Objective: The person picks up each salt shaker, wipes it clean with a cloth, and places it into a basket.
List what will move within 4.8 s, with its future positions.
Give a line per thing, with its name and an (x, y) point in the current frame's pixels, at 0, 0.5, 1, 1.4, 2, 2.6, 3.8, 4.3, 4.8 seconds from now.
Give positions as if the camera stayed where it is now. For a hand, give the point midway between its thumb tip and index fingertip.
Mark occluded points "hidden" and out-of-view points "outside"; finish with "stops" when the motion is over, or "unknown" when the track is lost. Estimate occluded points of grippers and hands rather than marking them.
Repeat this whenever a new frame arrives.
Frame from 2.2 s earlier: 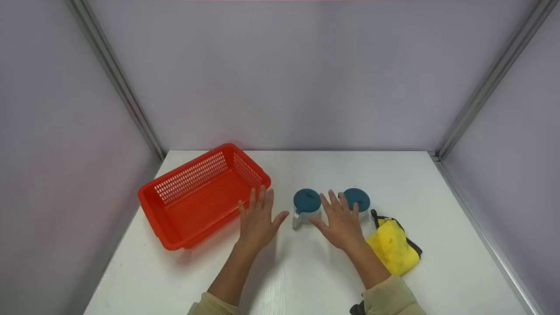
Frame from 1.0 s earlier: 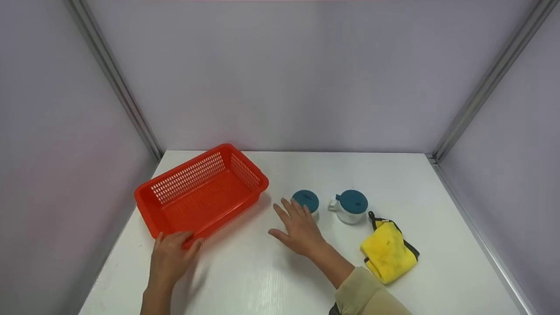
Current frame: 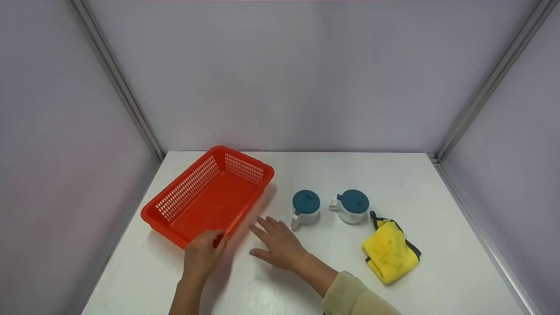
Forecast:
left hand: (226, 236) (234, 230) (235, 228) (218, 239) (220, 246) (188, 228) (177, 229) (180, 225) (216, 207)
right hand: (248, 238) (244, 244) (241, 247) (238, 248) (238, 242) (240, 241) (238, 239) (256, 224) (298, 209)

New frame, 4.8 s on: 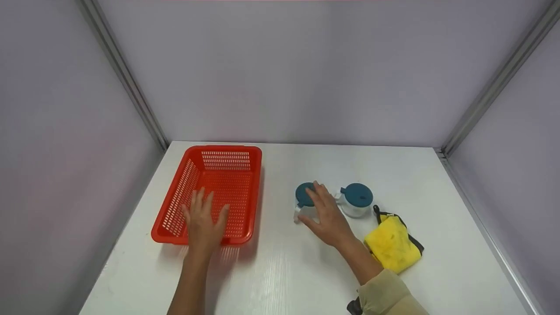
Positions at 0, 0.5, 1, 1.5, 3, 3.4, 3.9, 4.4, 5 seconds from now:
left hand: (220, 200) (256, 199) (280, 204) (287, 205) (296, 203) (300, 205) stops
right hand: (302, 203) (348, 201) (375, 218) (374, 228) (372, 230) stops

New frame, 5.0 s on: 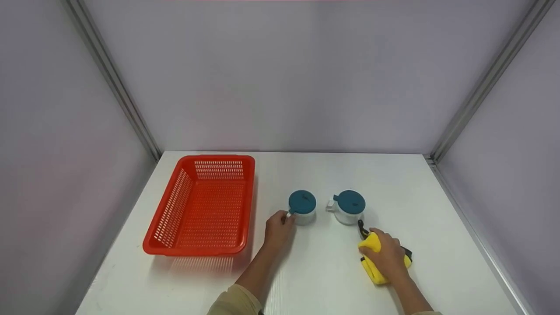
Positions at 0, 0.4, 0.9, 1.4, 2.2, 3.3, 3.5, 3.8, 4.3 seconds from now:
yellow cloth with black trim: (382, 257) (381, 257) (381, 252) (383, 254) (377, 258) (377, 258) (377, 258) (373, 256) (359, 251)
right hand: (364, 237) (371, 239) (377, 233) (370, 236) (369, 240) (369, 240) (370, 240) (367, 238) (352, 234)

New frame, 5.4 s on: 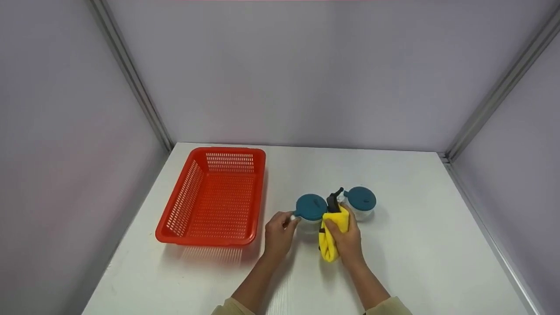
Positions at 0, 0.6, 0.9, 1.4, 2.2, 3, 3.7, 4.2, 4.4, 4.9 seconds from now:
yellow cloth with black trim: (333, 230) (330, 231) (330, 230) (331, 231) (333, 231) (332, 234) (326, 232) (319, 231) stops
right hand: (334, 211) (332, 209) (334, 208) (335, 209) (337, 212) (337, 211) (334, 212) (325, 212) (323, 214) (318, 215)

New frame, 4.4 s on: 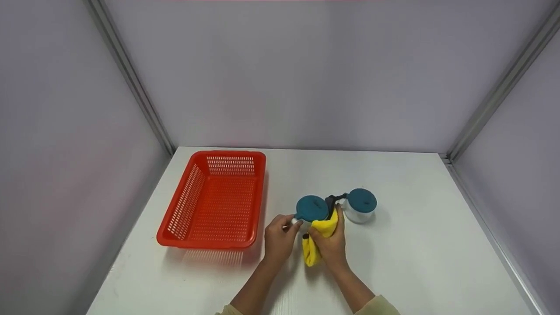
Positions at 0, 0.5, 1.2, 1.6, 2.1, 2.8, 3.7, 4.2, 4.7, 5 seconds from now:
yellow cloth with black trim: (318, 234) (318, 231) (317, 230) (316, 228) (317, 234) (317, 239) (327, 235) (329, 236) (334, 237) (335, 237)
right hand: (323, 216) (318, 217) (311, 221) (308, 223) (315, 222) (325, 214) (334, 210) (329, 210) (326, 214) (326, 213)

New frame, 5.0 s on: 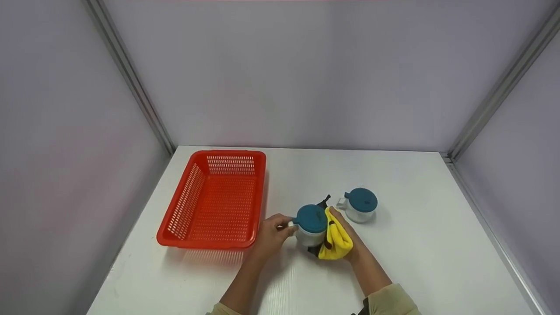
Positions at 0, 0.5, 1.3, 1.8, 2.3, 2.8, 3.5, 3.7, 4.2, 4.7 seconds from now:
yellow cloth with black trim: (335, 237) (335, 238) (334, 240) (334, 239) (331, 235) (334, 237) (336, 231) (337, 229) (334, 223) (332, 220)
right hand: (326, 213) (326, 212) (330, 215) (329, 213) (333, 211) (336, 206) (335, 205) (336, 203) (340, 196) (338, 201)

